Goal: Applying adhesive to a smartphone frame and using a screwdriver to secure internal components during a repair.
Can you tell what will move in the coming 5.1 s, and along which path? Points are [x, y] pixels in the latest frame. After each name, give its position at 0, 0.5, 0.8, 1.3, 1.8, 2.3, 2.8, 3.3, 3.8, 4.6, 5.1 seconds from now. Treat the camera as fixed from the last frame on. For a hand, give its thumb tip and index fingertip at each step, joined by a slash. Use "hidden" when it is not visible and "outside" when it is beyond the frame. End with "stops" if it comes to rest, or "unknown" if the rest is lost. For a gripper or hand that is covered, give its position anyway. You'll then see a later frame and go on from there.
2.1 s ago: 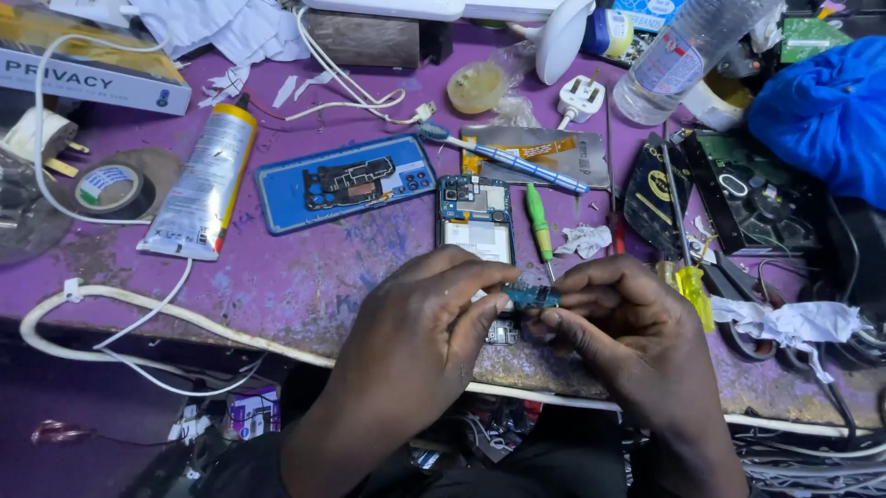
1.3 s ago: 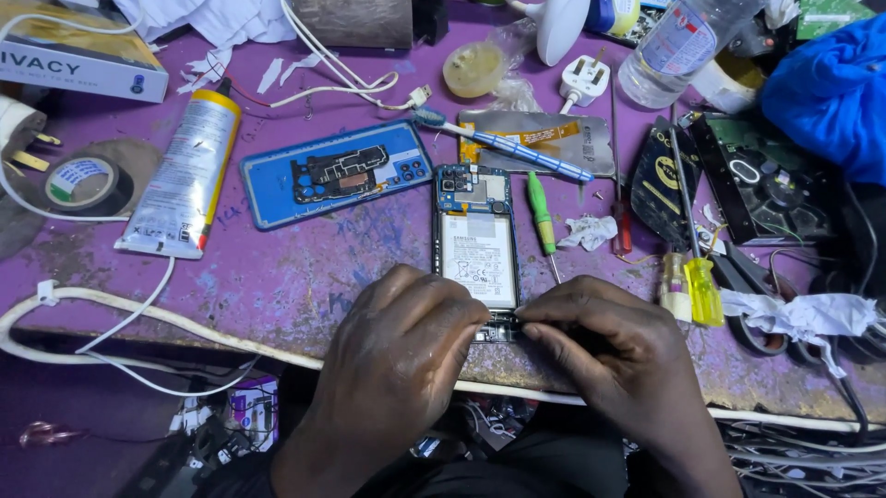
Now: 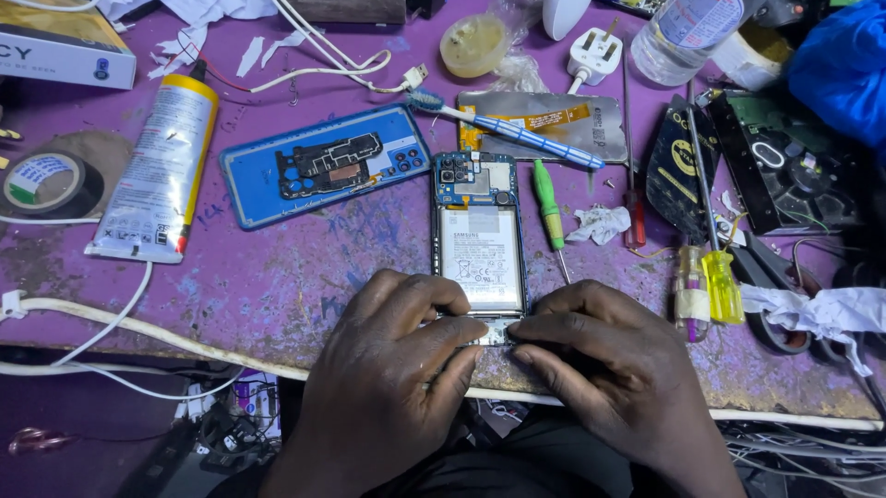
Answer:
opened Samsung smartphone with exposed battery: [479, 246] [479, 246] [479, 246] [480, 250] [485, 242] [507, 226] [528, 244] [531, 248] [519, 242] [510, 230] [510, 228]
small teal charging port circuit board: [494, 331] [489, 333] [485, 336] [492, 335] [508, 333] [533, 342] [533, 361] [532, 363] [530, 355] [521, 344] [523, 344]
left hand: [474, 342]/[482, 331] [470, 347]/[473, 347] [446, 335]/[434, 276] [460, 318]/[420, 223] [502, 314]/[483, 256] [507, 321]/[485, 246] [508, 349]/[499, 265] [508, 353]/[503, 267] [505, 343]/[498, 260] [498, 335]/[485, 261] [498, 333]/[488, 256]
right hand: [520, 355]/[510, 330] [510, 354]/[516, 344] [506, 358]/[513, 350] [513, 357]/[522, 317] [522, 357]/[533, 317] [620, 309]/[608, 249] [618, 255]/[581, 250] [608, 237]/[585, 252] [578, 268]/[573, 274] [560, 311]/[558, 321] [563, 312]/[565, 346]

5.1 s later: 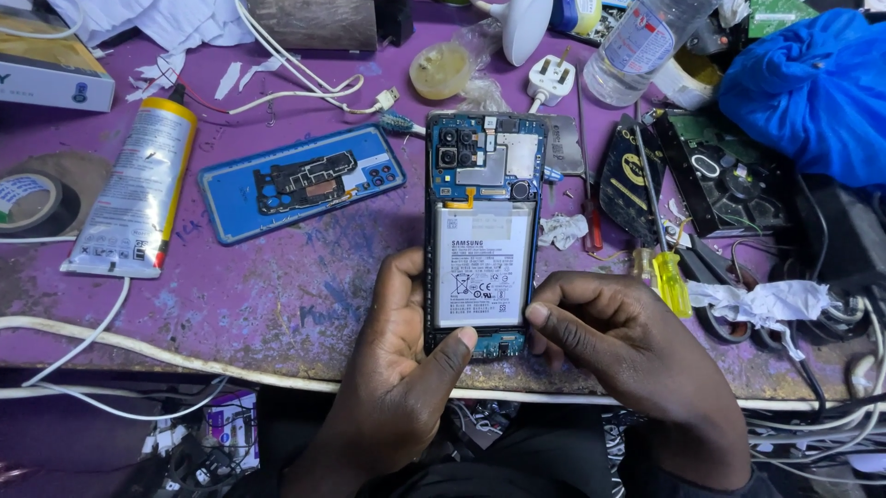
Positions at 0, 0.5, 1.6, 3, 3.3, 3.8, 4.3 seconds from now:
opened Samsung smartphone with exposed battery: [480, 237] [477, 238] [470, 236] [508, 249] [512, 255] [502, 256] [489, 246]
small teal charging port circuit board: [494, 343] [494, 346] [491, 341] [502, 357] [502, 361] [496, 363] [493, 353]
left hand: [470, 332]/[459, 262] [470, 330]/[457, 257] [467, 330]/[447, 258] [479, 347]/[476, 268] [480, 346]/[479, 270] [474, 347]/[471, 262] [470, 333]/[461, 254]
right hand: [530, 312]/[534, 344] [540, 314]/[534, 344] [541, 328]/[547, 360] [578, 239]/[557, 263] [566, 246]/[556, 259] [540, 297]/[541, 294] [523, 338]/[527, 316]

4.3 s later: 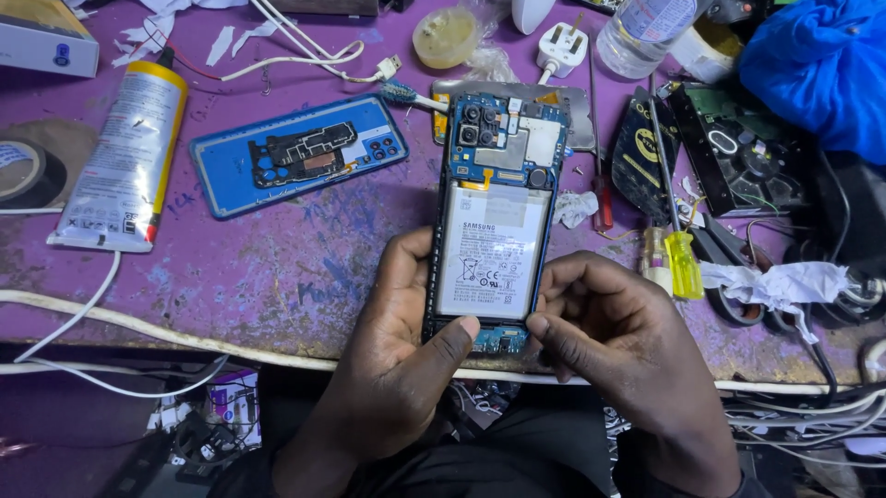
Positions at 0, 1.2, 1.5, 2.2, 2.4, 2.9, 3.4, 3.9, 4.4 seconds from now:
left hand: [474, 319]/[464, 236] [519, 341]/[465, 233] [517, 339]/[465, 234] [512, 338]/[466, 228] [511, 337]/[464, 229] [515, 335]/[467, 226] [505, 341]/[467, 226] [512, 331]/[465, 225] [504, 334]/[463, 224]

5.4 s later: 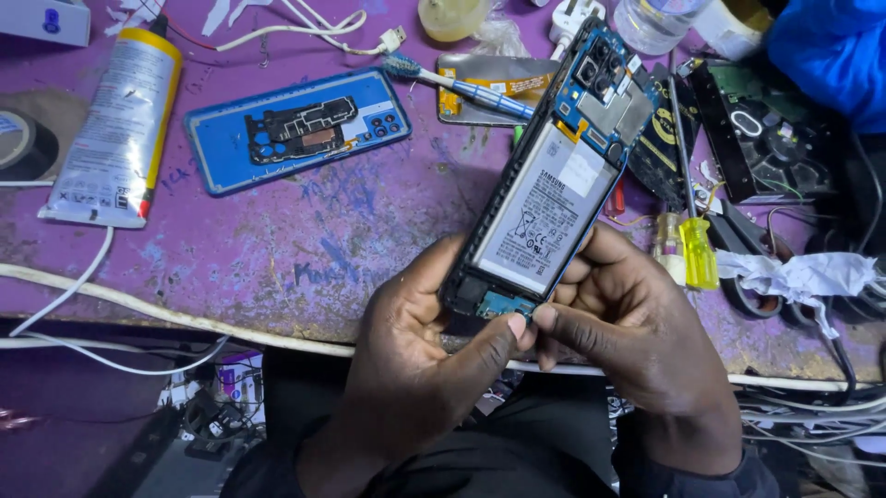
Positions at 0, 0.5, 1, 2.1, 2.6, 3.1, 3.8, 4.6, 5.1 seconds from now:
opened Samsung smartphone with exposed battery: [552, 181] [528, 188] [529, 182] [518, 190] [521, 188] [525, 187] [529, 186] [519, 191] [519, 188]
left hand: [519, 322]/[531, 258] [526, 306]/[513, 234] [532, 301]/[498, 221] [501, 319]/[498, 223] [502, 322]/[485, 219] [500, 326]/[485, 224] [499, 329]/[471, 224] [499, 316]/[490, 213] [518, 309]/[495, 218]
right hand: [536, 312]/[527, 256] [533, 309]/[516, 249] [523, 308]/[509, 246] [526, 313]/[503, 250] [526, 314]/[505, 244] [528, 309]/[506, 244] [521, 317]/[506, 250] [529, 313]/[508, 251] [527, 311]/[506, 234]

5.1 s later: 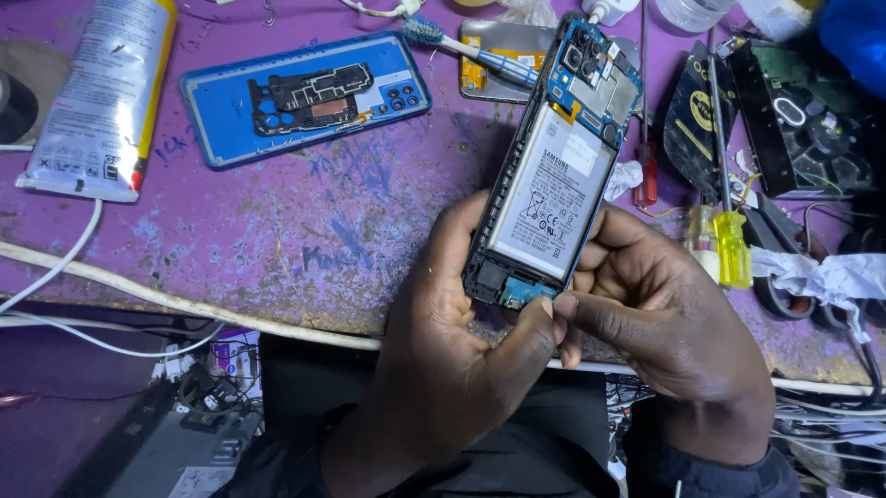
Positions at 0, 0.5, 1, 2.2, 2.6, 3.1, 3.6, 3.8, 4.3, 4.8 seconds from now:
opened Samsung smartphone with exposed battery: [554, 169] [566, 166] [566, 165] [540, 183] [548, 181] [553, 180] [547, 184] stops
small teal charging port circuit board: [527, 293] [523, 292] [521, 293] [519, 300] [524, 302] [525, 307] [528, 313] [533, 314] [538, 320] [538, 321]
left hand: [552, 302]/[528, 201] [561, 298]/[536, 204] [563, 296]/[532, 204] [570, 307]/[506, 178] [567, 308]/[505, 171] [561, 311]/[510, 164] [551, 314]/[508, 170] [533, 326]/[507, 163] [528, 337]/[513, 168] [533, 336]/[502, 167]
right hand: [554, 303]/[531, 220] [556, 306]/[537, 225] [552, 302]/[536, 226] [559, 312]/[535, 240] [561, 310]/[535, 238] [552, 310]/[542, 242] [558, 315]/[538, 248] [563, 319]/[537, 240] [565, 323]/[532, 235] [565, 328]/[533, 234]

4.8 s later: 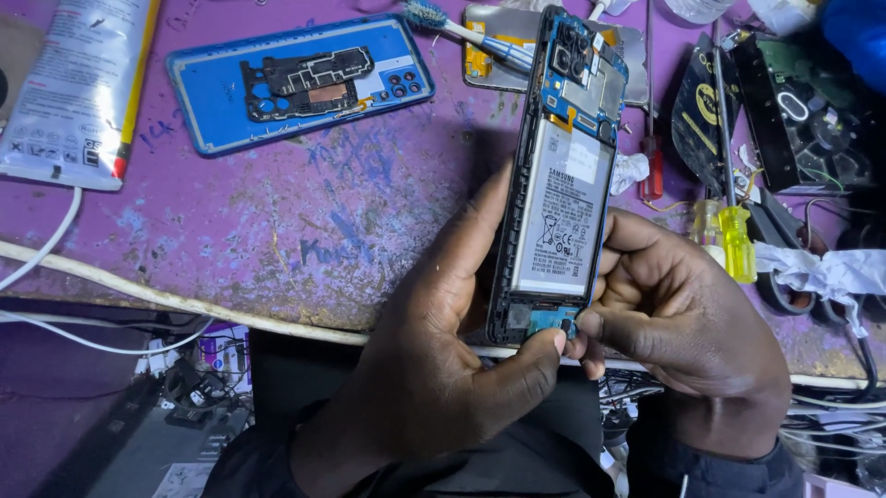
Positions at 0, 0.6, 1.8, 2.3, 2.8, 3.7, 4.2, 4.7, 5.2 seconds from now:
opened Samsung smartphone with exposed battery: [559, 177] [556, 179] [572, 166] [579, 164] [579, 161] [586, 160] [595, 177] [604, 193] [612, 202]
small teal charging port circuit board: [552, 322] [546, 321] [542, 313] [539, 308] [543, 306] [557, 305] [556, 315] [556, 327] [561, 335]
left hand: [552, 340]/[519, 162] [551, 333]/[519, 164] [579, 314]/[527, 149] [586, 308]/[530, 149] [590, 305]/[531, 145] [563, 314]/[559, 188] [576, 320]/[576, 212] [572, 335]/[581, 230] [575, 344]/[585, 231]
right hand: [578, 330]/[543, 232] [576, 333]/[545, 235] [583, 306]/[570, 276] [589, 306]/[572, 272] [577, 309]/[572, 262] [592, 300]/[590, 254] [608, 274]/[606, 280] [636, 244]/[598, 295] [694, 198]/[635, 258]

